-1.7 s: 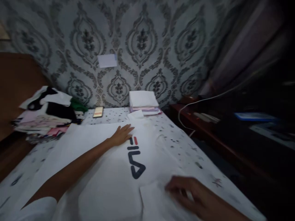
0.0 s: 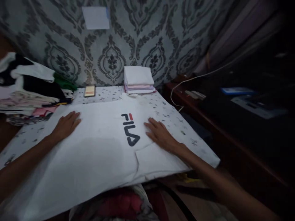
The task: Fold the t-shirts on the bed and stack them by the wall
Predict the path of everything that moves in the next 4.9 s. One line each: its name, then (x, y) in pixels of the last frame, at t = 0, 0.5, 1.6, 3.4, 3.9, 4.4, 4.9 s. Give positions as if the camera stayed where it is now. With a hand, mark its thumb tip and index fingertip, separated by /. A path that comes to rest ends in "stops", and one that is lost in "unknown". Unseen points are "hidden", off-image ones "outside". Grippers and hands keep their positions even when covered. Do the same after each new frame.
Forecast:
white FILA t-shirt: (104, 144) (99, 144) (112, 142) (106, 142) (105, 145) (106, 145) (112, 149)
left hand: (79, 119)/(79, 114) (137, 163)/(144, 150) (88, 118)/(88, 112) unknown
right hand: (148, 131)/(145, 124) (175, 169)/(173, 169) (142, 110)/(140, 107) (159, 119)/(160, 119) (162, 128)/(161, 128) (138, 112)/(138, 107) (137, 113)/(136, 106)

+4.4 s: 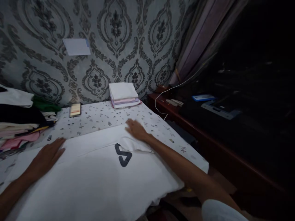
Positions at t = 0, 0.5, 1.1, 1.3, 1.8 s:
white FILA t-shirt: (94, 171) (102, 174) (98, 177) (92, 181) (88, 182)
right hand: (126, 127)/(126, 121) (126, 127)/(124, 121) (123, 134)/(123, 126) (125, 138)/(124, 131) (138, 149)/(132, 141)

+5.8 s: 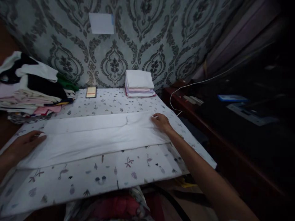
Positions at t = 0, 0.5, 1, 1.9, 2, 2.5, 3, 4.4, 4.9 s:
white FILA t-shirt: (99, 136) (103, 135) (109, 133) (113, 132) (111, 133) (104, 134) (106, 134) (102, 135) (99, 136)
right hand: (152, 118)/(152, 118) (166, 128)/(165, 127) (171, 132)/(169, 127) (170, 136)/(168, 127) (170, 136)/(168, 128) (163, 130)/(159, 124) (142, 119)/(141, 114) (145, 122)/(144, 117) (144, 126)/(140, 122)

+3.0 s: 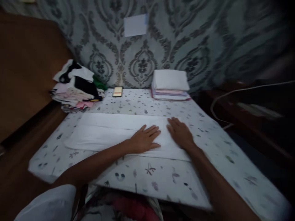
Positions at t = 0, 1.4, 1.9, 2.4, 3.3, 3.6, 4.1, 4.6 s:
white FILA t-shirt: (127, 134) (123, 134) (120, 135) (132, 135) (149, 135) (149, 136) (150, 137) (147, 135)
left hand: (158, 145)/(160, 132) (96, 129)/(96, 116) (82, 126)/(77, 124) (90, 121)/(88, 118) (129, 140)/(131, 127) (122, 122)/(123, 116) (118, 113)/(117, 114) (115, 114)/(115, 112)
right hand: (168, 126)/(167, 120) (172, 130)/(171, 123) (170, 134)/(166, 128) (130, 123)/(123, 125) (138, 129)/(135, 115) (139, 127)/(137, 117) (124, 126)/(127, 118) (124, 126)/(127, 119)

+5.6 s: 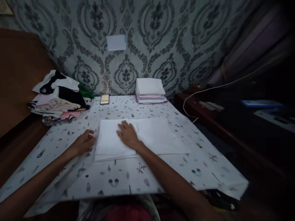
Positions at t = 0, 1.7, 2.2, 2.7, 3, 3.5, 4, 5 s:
white FILA t-shirt: (136, 138) (155, 135) (158, 135) (157, 133) (158, 137) (155, 137) (154, 136) (159, 135)
left hand: (97, 139)/(94, 135) (156, 137)/(156, 129) (161, 142)/(161, 133) (168, 147)/(168, 137) (156, 129)/(157, 124) (145, 116)/(141, 118) (144, 133)/(145, 133) (136, 170)/(145, 161)

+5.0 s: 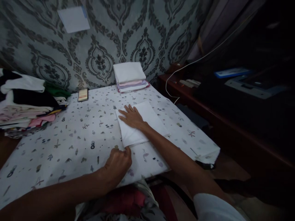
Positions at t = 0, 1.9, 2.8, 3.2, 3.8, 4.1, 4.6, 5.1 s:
white FILA t-shirt: (141, 123) (130, 120) (131, 69) (131, 74) (129, 73) stops
white t-shirt with black print: (19, 82) (19, 82) (19, 82) (19, 82) (19, 82) (19, 82) outside (3, 87)
left hand: (120, 163)/(129, 152) (104, 112)/(104, 113) (121, 68)/(117, 63) unknown
right hand: (119, 117)/(119, 110) (142, 114)/(142, 111) (141, 68)/(141, 67) (143, 70)/(142, 71) (128, 72)/(127, 68) (128, 69)/(128, 66) (122, 98)/(122, 99) (110, 102)/(111, 106)

